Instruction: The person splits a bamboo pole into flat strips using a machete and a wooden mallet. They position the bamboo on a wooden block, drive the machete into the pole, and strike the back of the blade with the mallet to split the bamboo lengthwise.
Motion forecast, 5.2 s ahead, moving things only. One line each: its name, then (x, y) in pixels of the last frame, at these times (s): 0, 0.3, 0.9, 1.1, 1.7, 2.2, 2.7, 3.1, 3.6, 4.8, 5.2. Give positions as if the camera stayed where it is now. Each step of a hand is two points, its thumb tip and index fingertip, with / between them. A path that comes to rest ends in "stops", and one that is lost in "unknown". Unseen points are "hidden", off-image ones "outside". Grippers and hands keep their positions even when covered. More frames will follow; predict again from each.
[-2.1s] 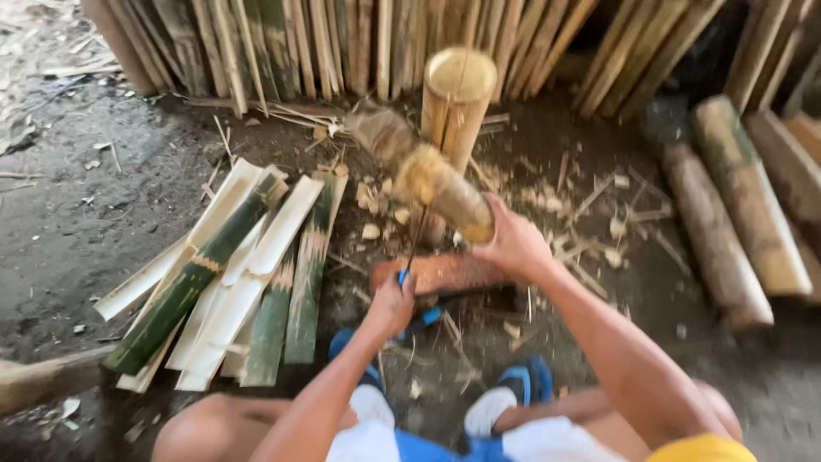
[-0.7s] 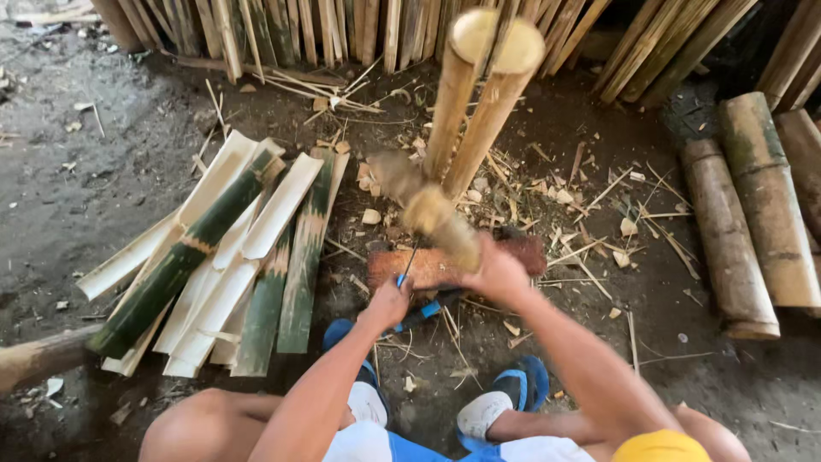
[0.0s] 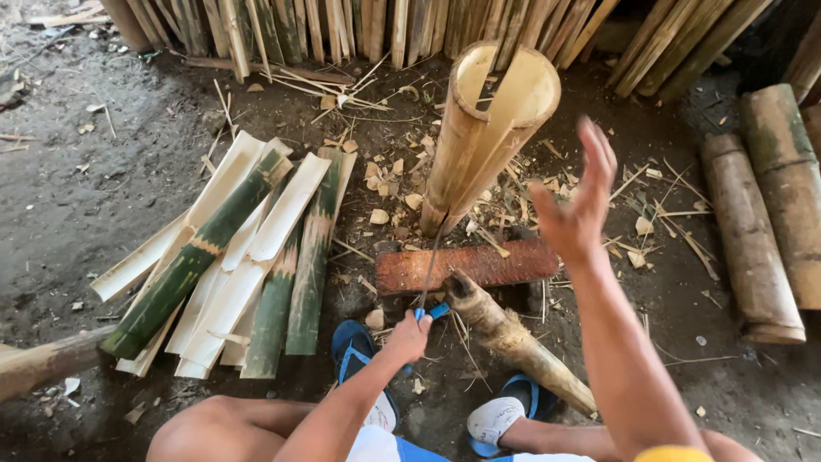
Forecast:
machete with blue handle: (428, 276) (442, 287) (442, 287) (442, 287) (442, 287) (442, 287) (442, 287) (451, 283) (421, 329) (489, 284) (475, 304)
tan bamboo piece: (481, 135) (474, 140) (358, 144) (353, 158) (435, 180) (468, 195) (474, 185) (467, 173) (491, 207) (474, 203) (474, 203)
split tan bamboo piece: hidden hidden (559, 167) (564, 185) (561, 180) (510, 209) (523, 234) stops
left hand: (426, 318)/(413, 321) (432, 268)/(404, 239) (358, 141)/(310, 124) (355, 160)/(298, 149) (448, 206)/(422, 182) (479, 200)/(435, 159) (422, 316)/(411, 315) (436, 343)/(423, 325) (417, 318)/(423, 316) (462, 328)/(466, 313) (434, 312)/(474, 315)
right hand: (532, 186)/(576, 145) (491, 153)/(509, 131) (585, 174)/(613, 167) (599, 171)/(627, 181) (553, 223)/(566, 238) (507, 225)/(531, 199) (462, 190)/(478, 180) (473, 179)/(493, 171) (510, 144)/(512, 148) (520, 263)/(522, 280) (515, 363)/(521, 320)

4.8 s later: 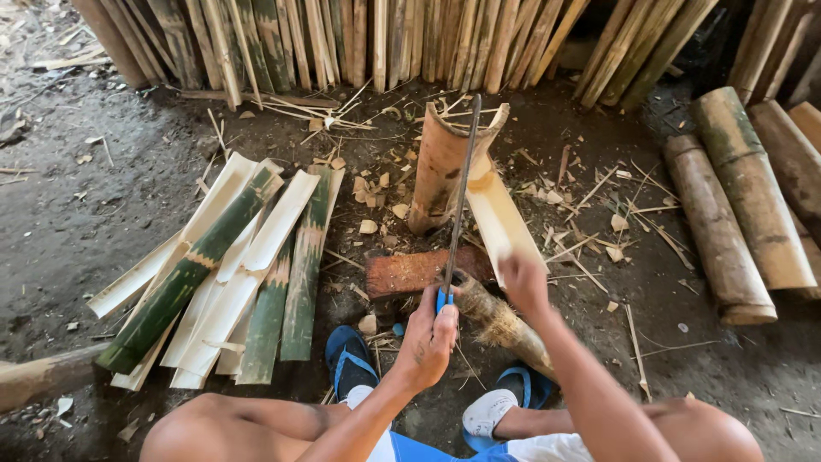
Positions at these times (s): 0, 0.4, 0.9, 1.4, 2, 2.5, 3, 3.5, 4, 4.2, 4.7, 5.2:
machete with blue handle: (458, 218) (446, 227) (466, 211) (464, 226) (431, 218) (419, 216) (401, 241) (410, 227) (403, 234) (406, 237) (400, 234) (407, 242)
frayed bamboo mallet: (503, 325) (495, 328) (612, 141) (573, 63) (596, 55) (521, 48) (419, 183) (506, 83) (489, 60) (430, 162) (526, 72) (444, 152)
left hand: (452, 306)/(456, 297) (425, 293)/(462, 295) (459, 276)/(465, 274) (453, 274)/(459, 278) (422, 268)/(423, 271) (415, 257)/(403, 259) (404, 288)/(390, 277) (414, 276)/(396, 267) (405, 286)/(392, 281) (407, 288)/(396, 282) stops
right hand: (507, 260)/(510, 276) (511, 362)/(514, 320) (563, 251)/(618, 181) (572, 156)/(600, 110) (534, 154)/(582, 63) (529, 164)/(584, 81) (458, 252)/(470, 194) (487, 186)/(520, 132) (489, 168)/(539, 104) (457, 232)/(482, 190) (491, 190)/(546, 126) (471, 244)/(501, 193)

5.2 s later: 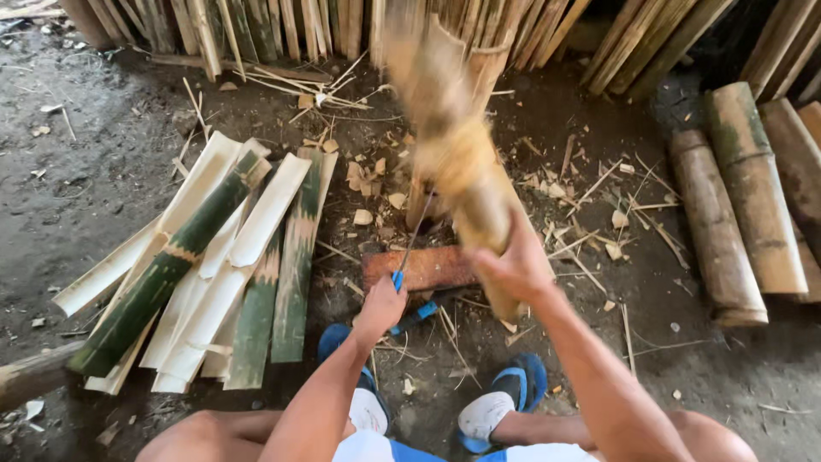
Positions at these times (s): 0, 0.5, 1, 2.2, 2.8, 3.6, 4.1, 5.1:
machete with blue handle: (409, 250) (396, 287) (411, 270) (465, 304) (487, 233) (457, 297) (444, 324) (444, 324)
frayed bamboo mallet: (459, 160) (430, 241) (509, 324) (526, 345) stops
tan bamboo piece: (455, 109) (455, 109) (455, 109) (468, 210) (507, 213) (457, 215) (422, 112) (120, 257)
left hand: (402, 288)/(390, 284) (399, 300)/(391, 292) (410, 300)/(394, 296) (490, 123)/(475, 90) (565, 131)/(534, 124) (553, 151)/(514, 162) (384, 290)/(347, 226) (313, 278)/(288, 252)
right hand: (477, 252)/(510, 196) (456, 304)/(478, 260) (536, 371)/(549, 333) (468, 356)/(475, 353) (488, 291)/(501, 264) (400, 282)/(453, 237) (384, 218)/(403, 196) (384, 278)/(384, 273)

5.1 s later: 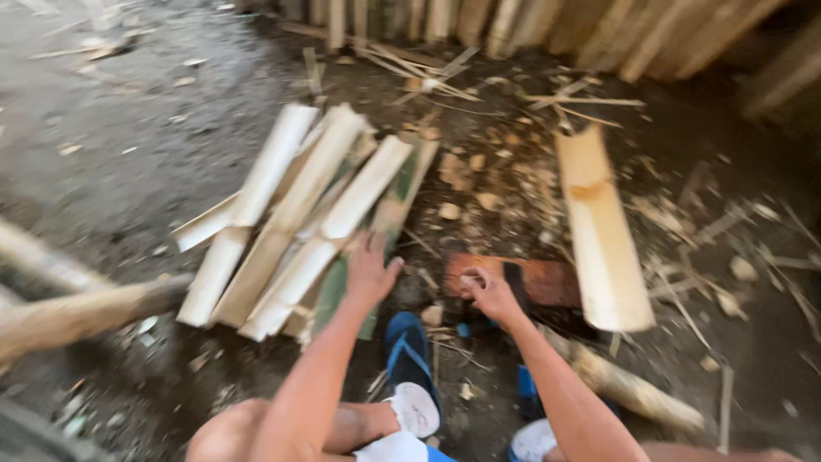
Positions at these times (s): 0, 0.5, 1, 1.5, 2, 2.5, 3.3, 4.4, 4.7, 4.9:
machete with blue handle: (520, 334) (520, 334) (505, 326) (491, 314) (495, 310) (594, 302) (592, 297) (569, 269) (578, 270) (582, 273)
frayed bamboo mallet: (616, 382) (616, 382) (616, 382) (616, 382) (616, 382) (616, 382) (616, 382) (691, 289) outside outside
split tan bamboo piece: (603, 231) (590, 224) (614, 224) (661, 213) (624, 223) (577, 209) (597, 227) (632, 255) stops
left hand: (398, 264)/(379, 235) (511, 324)/(498, 320) (512, 349)/(502, 347) (499, 324)/(491, 333) (496, 314)/(505, 314) (546, 363)/(560, 351) (544, 363)/(555, 357) (531, 325)/(542, 333) (534, 320)/(548, 331) (539, 320)/(553, 330)
right hand: (466, 279)/(466, 274) (612, 302)/(640, 287) (623, 295)/(636, 280) (660, 245)/(694, 240) (721, 177)/(740, 174) (644, 138)/(639, 151) (641, 137)/(640, 148) (664, 339)/(711, 278) (700, 331)/(786, 285) outside

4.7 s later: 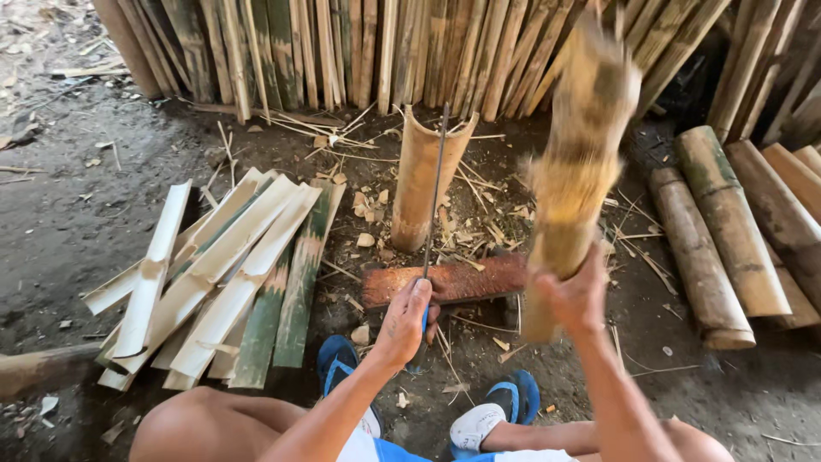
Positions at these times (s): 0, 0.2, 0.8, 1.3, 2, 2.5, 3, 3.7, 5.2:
machete with blue handle: (432, 225) (434, 224) (407, 239) (394, 263) (394, 259) (430, 266) (429, 264) (428, 273) (419, 321)
frayed bamboo mallet: (575, 180) (676, 87) (556, 85) (417, 184) (419, 192) (492, 187) (456, 203) (464, 223) (460, 272)
left hand: (423, 284)/(440, 295) (426, 282)/(442, 292) (402, 276)/(407, 289) (393, 264)/(392, 269) (397, 279)/(390, 284) (432, 283)/(420, 278) (420, 293)/(413, 286) (420, 302)/(414, 296) (420, 330)/(411, 324)
right hand: (542, 266)/(583, 220) (591, 164)/(674, 93) (519, 154)/(596, 55) (442, 237)/(463, 171) (444, 249)/(462, 195) (504, 246)/(534, 203) (472, 258)/(495, 211) (477, 250)/(504, 211) (474, 311)/(496, 284)

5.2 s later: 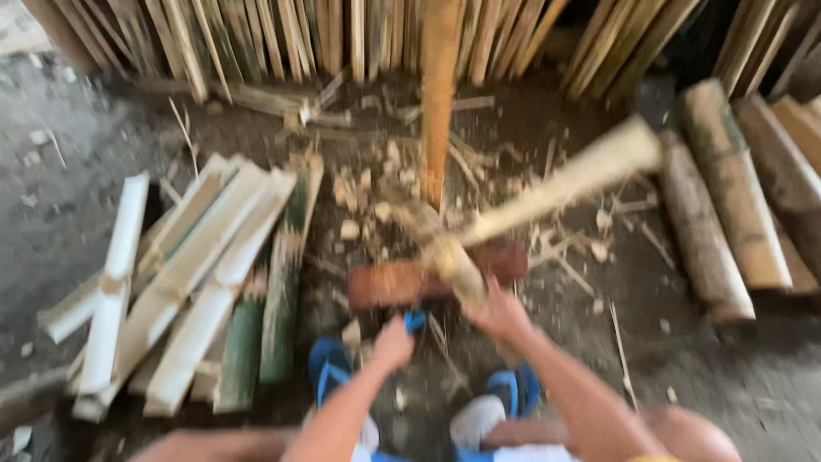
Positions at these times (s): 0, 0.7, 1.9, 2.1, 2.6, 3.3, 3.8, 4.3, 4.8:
machete with blue handle: (410, 314) (419, 295) (419, 295) (419, 295) (419, 295) (419, 295) (419, 295) (419, 295) hidden
frayed bamboo mallet: (452, 263) (471, 314) stops
split tan bamboo piece: (558, 186) (558, 186) (378, 130) (375, 133) (315, 125) (58, 270) (58, 270) hidden hidden
tan bamboo strip: (439, 103) (439, 103) (399, 132) (399, 133) (352, 136) (179, 269) (179, 269) (179, 269) hidden
left hand: (412, 325)/(403, 318) (399, 324)/(387, 318) (393, 201)/(382, 200) (385, 196)/(383, 198) (313, 196)/(304, 204) (123, 309)/(85, 293) (387, 236)/(386, 220) (554, 294)/(551, 281) (639, 320)/(634, 308)
right hand: (469, 306)/(490, 274) (538, 296)/(555, 275) (425, 209)/(442, 191) (416, 205)/(426, 196) (349, 208)/(353, 212) (168, 336)/(181, 332) (391, 243)/(388, 236) (537, 288)/(533, 281) (660, 310)/(674, 316)

